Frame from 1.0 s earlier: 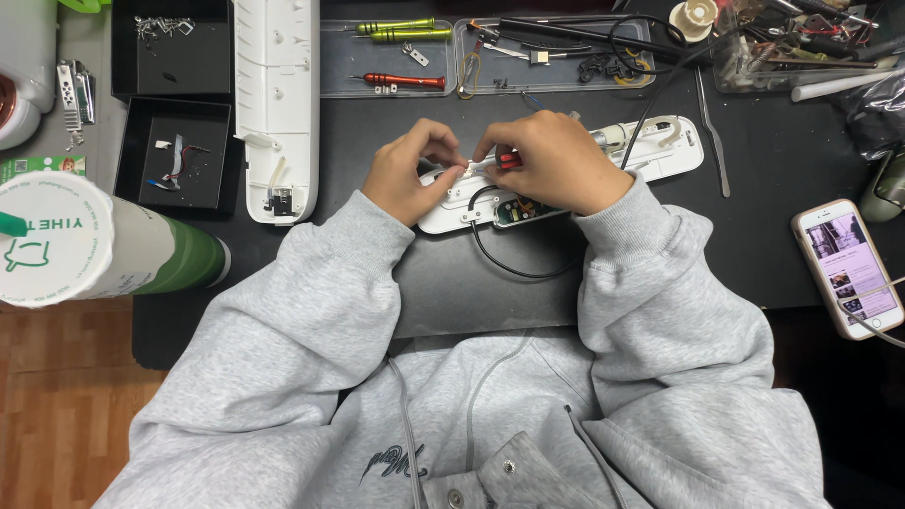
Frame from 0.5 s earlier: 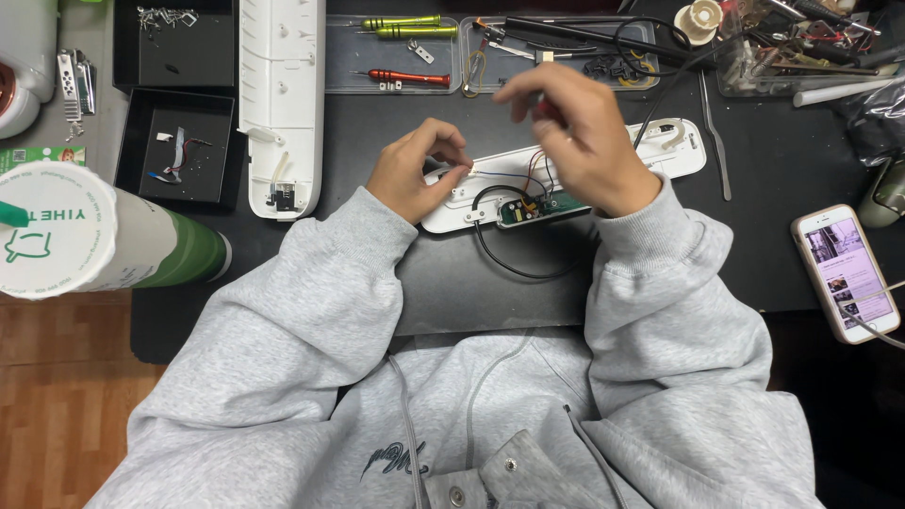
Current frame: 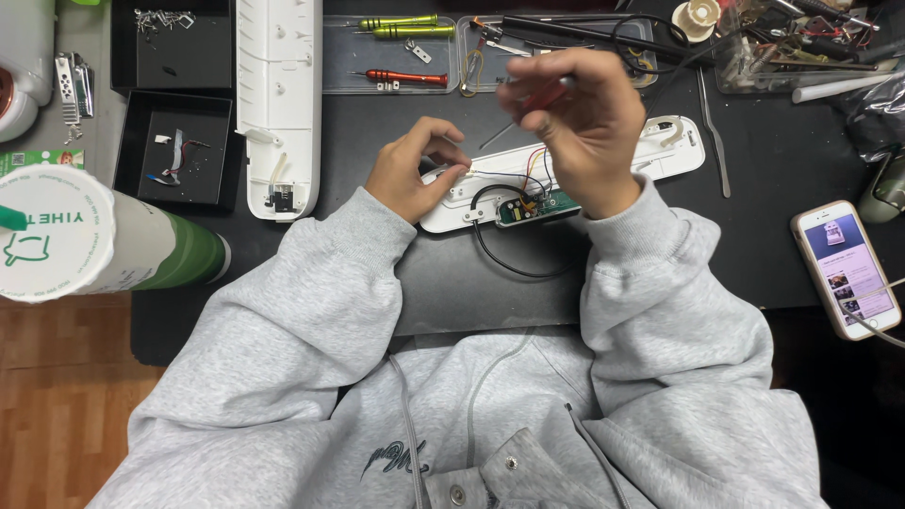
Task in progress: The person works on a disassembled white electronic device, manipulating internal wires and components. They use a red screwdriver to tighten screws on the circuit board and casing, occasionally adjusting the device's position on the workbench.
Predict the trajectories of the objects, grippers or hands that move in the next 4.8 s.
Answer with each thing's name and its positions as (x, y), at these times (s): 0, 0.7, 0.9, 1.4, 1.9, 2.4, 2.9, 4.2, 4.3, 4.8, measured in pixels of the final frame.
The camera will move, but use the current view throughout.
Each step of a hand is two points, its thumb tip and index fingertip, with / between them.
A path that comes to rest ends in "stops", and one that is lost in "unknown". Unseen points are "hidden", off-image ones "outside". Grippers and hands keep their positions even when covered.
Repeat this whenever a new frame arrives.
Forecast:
red-handled screwdriver: (526, 110) (503, 120) (504, 118) (500, 119) (487, 121) (476, 118) stops
right hand: (525, 121)/(545, 70) (494, 133)/(517, 81) (494, 131)/(516, 81) (485, 130)/(510, 82) (470, 132)/(483, 86) (473, 117)/(472, 73) (463, 120)/(467, 88) (482, 121)/(479, 86) (478, 121)/(482, 91) (489, 119)/(477, 91)

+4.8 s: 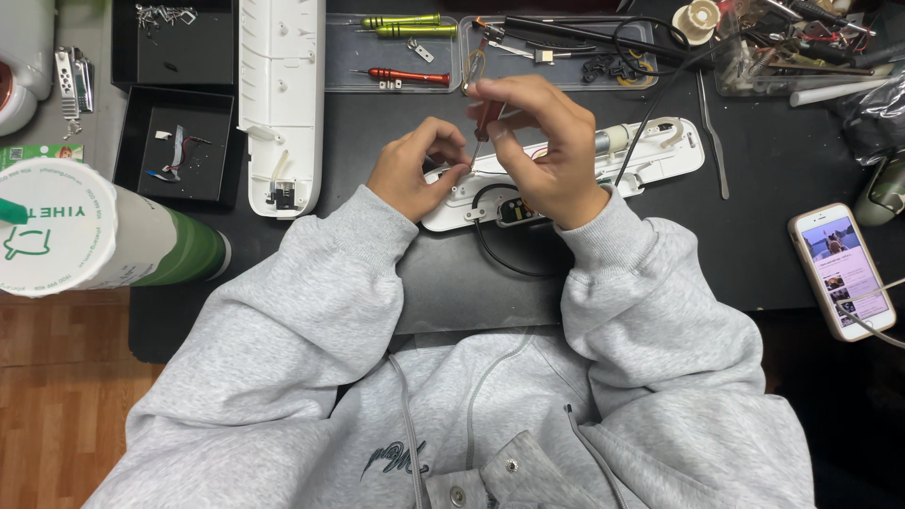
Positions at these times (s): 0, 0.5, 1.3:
right hand: (493, 117)/(482, 90) (474, 126)/(484, 96) (468, 133)/(483, 105)

